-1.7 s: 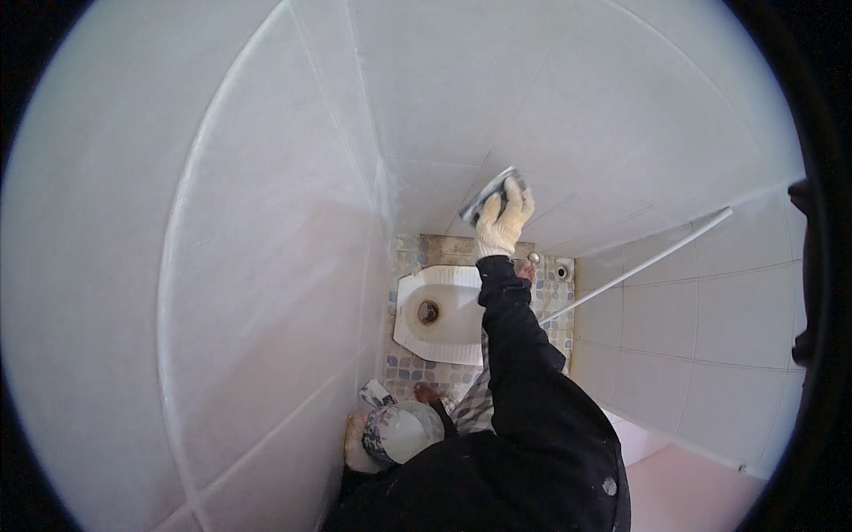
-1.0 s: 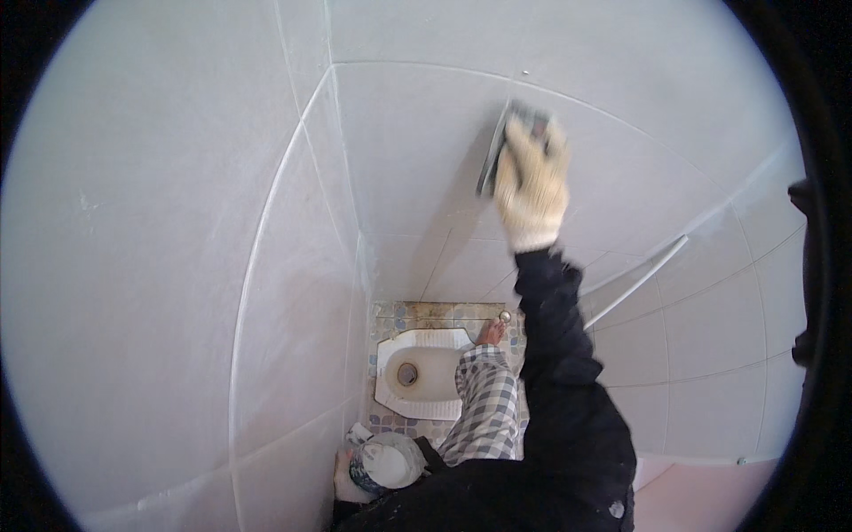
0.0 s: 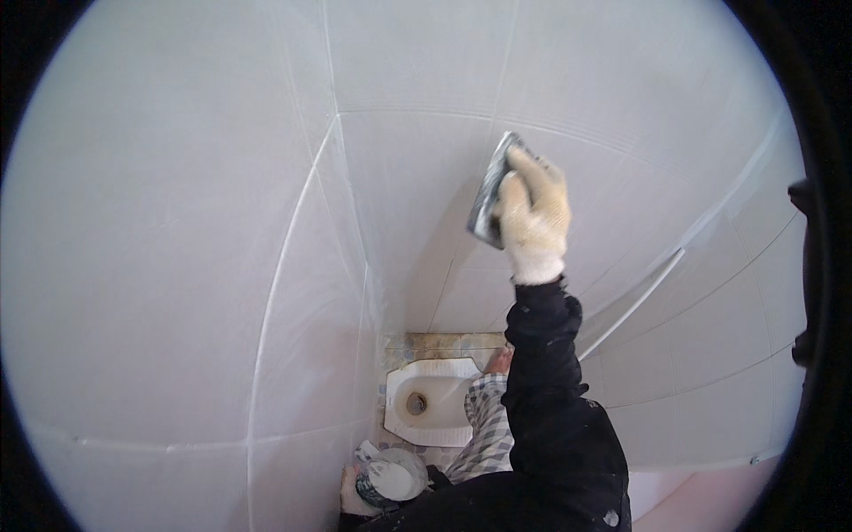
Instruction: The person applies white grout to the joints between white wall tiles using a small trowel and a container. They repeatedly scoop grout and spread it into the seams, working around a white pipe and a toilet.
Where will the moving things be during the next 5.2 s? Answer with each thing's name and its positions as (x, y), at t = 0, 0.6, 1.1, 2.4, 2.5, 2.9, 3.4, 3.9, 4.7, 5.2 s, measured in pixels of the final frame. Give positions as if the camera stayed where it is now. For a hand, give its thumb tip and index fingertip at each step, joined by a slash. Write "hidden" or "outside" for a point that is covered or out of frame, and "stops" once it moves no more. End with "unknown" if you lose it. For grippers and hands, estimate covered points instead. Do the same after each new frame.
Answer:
black rectangular grout float: (501, 190) (464, 340) (518, 401) (550, 456) (574, 482) outside outside outside outside hidden
green patterned grout can: (390, 477) (385, 466) (321, 426) (404, 492) (425, 513) outside outside outside outside outside
small metal putty knife: (366, 454) (362, 442) (300, 394) (366, 462) (391, 493) outside outside outside outside outside
left hand: (348, 464)/(381, 455) (341, 454)/(378, 442) (273, 416)/(308, 403) (341, 500)/(380, 472) (371, 528)/(401, 498) outside outside outside outside outside
right hand: (510, 184)/(510, 160) (476, 326)/(466, 314) (538, 396)/(520, 388) (566, 445)/(541, 440) (584, 477)/(560, 467) outside outside outside outside unknown

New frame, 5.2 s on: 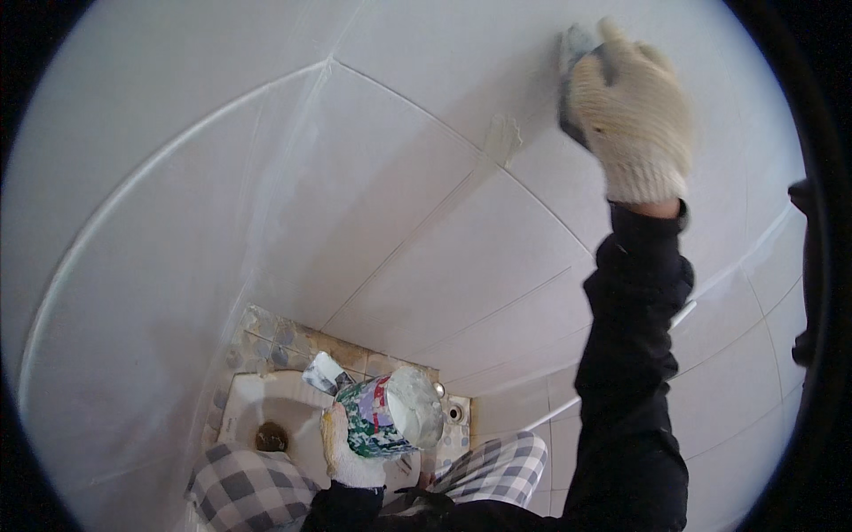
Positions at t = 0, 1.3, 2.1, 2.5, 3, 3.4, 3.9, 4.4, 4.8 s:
black rectangular grout float: (580, 86) (514, 340) (432, 366) (463, 392) (462, 350) (460, 386) (455, 350) (470, 360) (458, 369)
green patterned grout can: (387, 414) (386, 383) (387, 383) (385, 377) (395, 371) (384, 366) (396, 364) (390, 356) (384, 346)
small metal putty knife: (326, 374) (330, 368) (325, 361) (327, 357) (336, 352) (329, 352) (342, 345) (333, 335) (325, 328)
left hand: (330, 407)/(356, 385) (325, 396)/(353, 363) (339, 383)/(360, 370) (326, 376)/(347, 361) (342, 367)/(365, 355) (331, 362)/(353, 350) (356, 358)/(371, 348) (349, 354)/(360, 344) (340, 351)/(343, 337)
right hand: (591, 75)/(596, 54) (526, 343)/(509, 293) (449, 384)/(445, 338) (485, 402)/(467, 361) (470, 371)/(476, 321) (474, 394)/(469, 351) (460, 376)/(466, 328) (476, 359)/(472, 333) (470, 375)/(465, 336)

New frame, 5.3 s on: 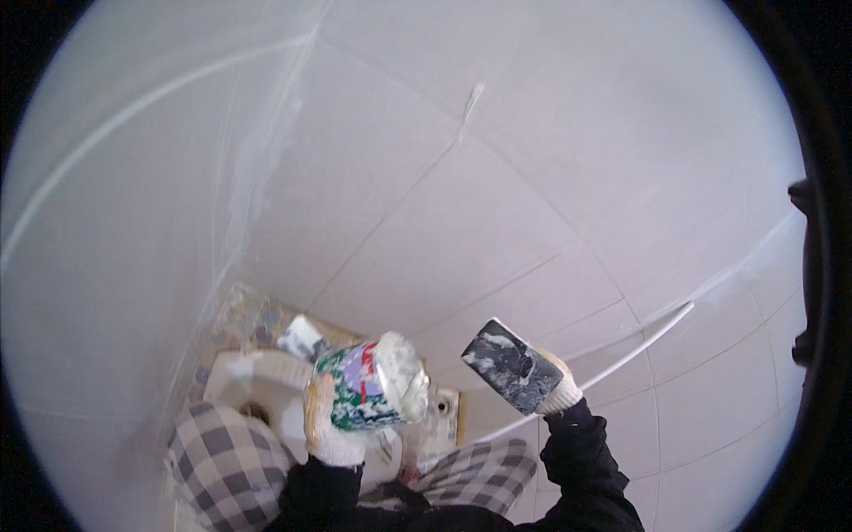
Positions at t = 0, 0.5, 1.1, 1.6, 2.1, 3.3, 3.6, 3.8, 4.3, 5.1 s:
black rectangular grout float: (511, 366) (672, 24) (448, 195) (484, 323) (421, 353) (395, 115) (404, 163) (425, 119) (418, 153) (400, 149)
green patterned grout can: (371, 383) (357, 356) (349, 352) (356, 336) (370, 344) (352, 321) (355, 317) (355, 313) (355, 308) (354, 297)
small metal putty knife: (302, 339) (297, 318) (282, 319) (303, 288) (324, 283) (300, 269) (303, 266) (304, 261) (306, 256) (305, 248)
left hand: (327, 379)/(344, 355) (304, 341)/(336, 327) (303, 343)/(317, 327) (293, 330)/(322, 306) (341, 332)/(343, 308) (294, 301)/(325, 288) (287, 298)/(328, 289) (298, 294)/(330, 282) (288, 287)/(328, 281) (292, 277)/(325, 270)

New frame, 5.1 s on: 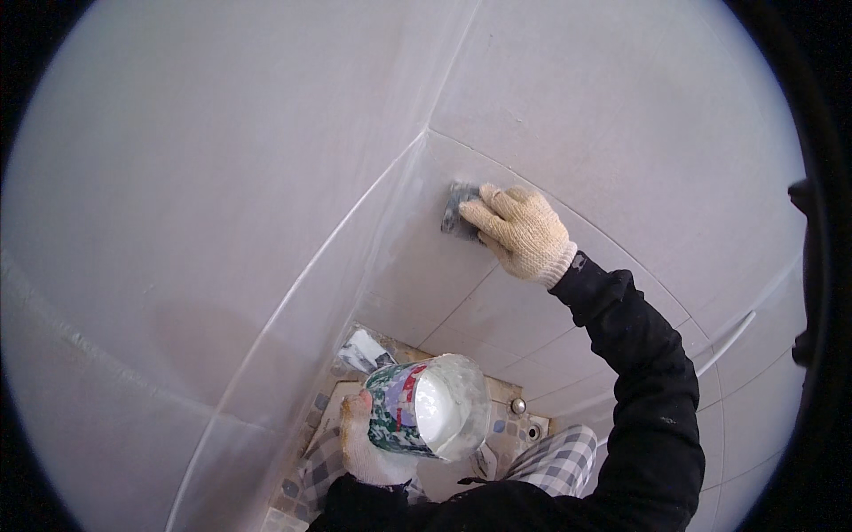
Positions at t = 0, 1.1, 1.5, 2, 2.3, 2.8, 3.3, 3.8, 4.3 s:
black rectangular grout float: (469, 214) (470, 156) (446, 133) (560, 226) (505, 180) (506, 182) (467, 151) (488, 190) (473, 183)
green patterned grout can: (426, 408) (424, 390) (425, 386) (420, 379) (419, 374) (424, 367) stops
small metal putty knife: (363, 352) (366, 335) (368, 331) (366, 323) (367, 321) stops
left hand: (347, 395)/(391, 372) (354, 368)/(404, 353) (352, 366)/(399, 351) (335, 363)/(385, 344) (338, 354)/(392, 342) (339, 349)/(391, 336) (346, 343)/(403, 344) (349, 350)/(395, 338) (348, 351)/(399, 340)
right hand: (493, 219)/(471, 190) (486, 177)/(468, 150) (437, 169)/(428, 151) (565, 253)/(551, 225) (530, 213)/(502, 193) (514, 218)/(494, 197) (477, 184)/(463, 168) (511, 218)/(490, 193) (486, 199)/(463, 180)

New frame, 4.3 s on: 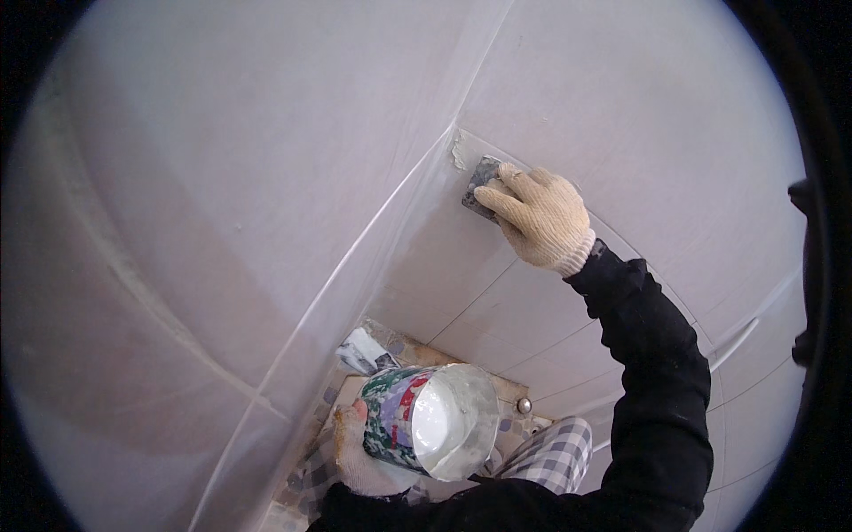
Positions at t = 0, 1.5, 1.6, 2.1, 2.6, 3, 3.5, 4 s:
black rectangular grout float: (491, 192) (487, 100) (475, 112) (444, 295) (487, 160) (462, 146) (470, 115) (574, 190)
left hand: (336, 400)/(398, 379) (341, 401)/(397, 387) (336, 401)/(394, 384) (345, 400)/(395, 377) (327, 397)/(384, 382) (336, 396)/(397, 386) (339, 397)/(402, 384) (318, 396)/(375, 370)
right hand: (506, 212)/(480, 188) (506, 114)/(483, 92) (493, 133)/(469, 114) (456, 289)/(437, 271) (503, 184)/(486, 156) (474, 175)/(451, 155) (478, 158)/(453, 134) (563, 216)/(551, 192)

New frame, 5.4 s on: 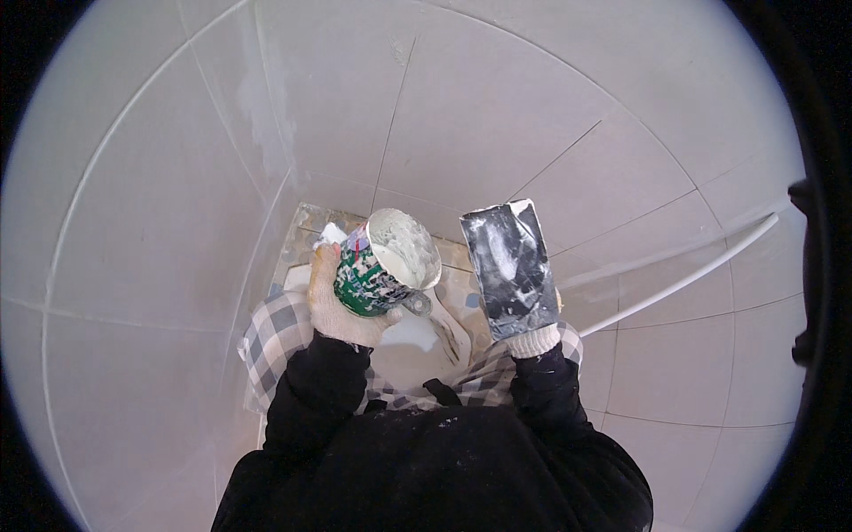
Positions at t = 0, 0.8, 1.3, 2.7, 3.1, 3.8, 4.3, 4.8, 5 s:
black rectangular grout float: (510, 269) (474, 227) outside (382, 37) (523, 101) (501, 120) (559, 242) (427, 321) (402, 308)
green patterned grout can: (385, 263) (377, 267) (377, 268) (389, 283) (378, 274) (367, 250) (392, 263) (354, 275) (351, 266)
small metal putty knife: (330, 238) (318, 239) (318, 237) (330, 247) (320, 237) (312, 225) (337, 196) (316, 206) (311, 194)
left hand: (323, 242)/(365, 233) (314, 250)/(365, 230) (313, 259)/(355, 240) (327, 285)/(354, 271) (299, 263)/(366, 246) (288, 242)/(354, 209) (301, 250)/(362, 211) (301, 263)/(337, 215) (314, 251)/(338, 216)
right hand: (522, 266)/(499, 243) (493, 214)/(482, 190) outside (389, 82)/(361, 59) (507, 135)/(486, 106) (525, 143)/(521, 95) (578, 242)/(552, 229) (445, 323)/(447, 280) (413, 305)/(415, 273)

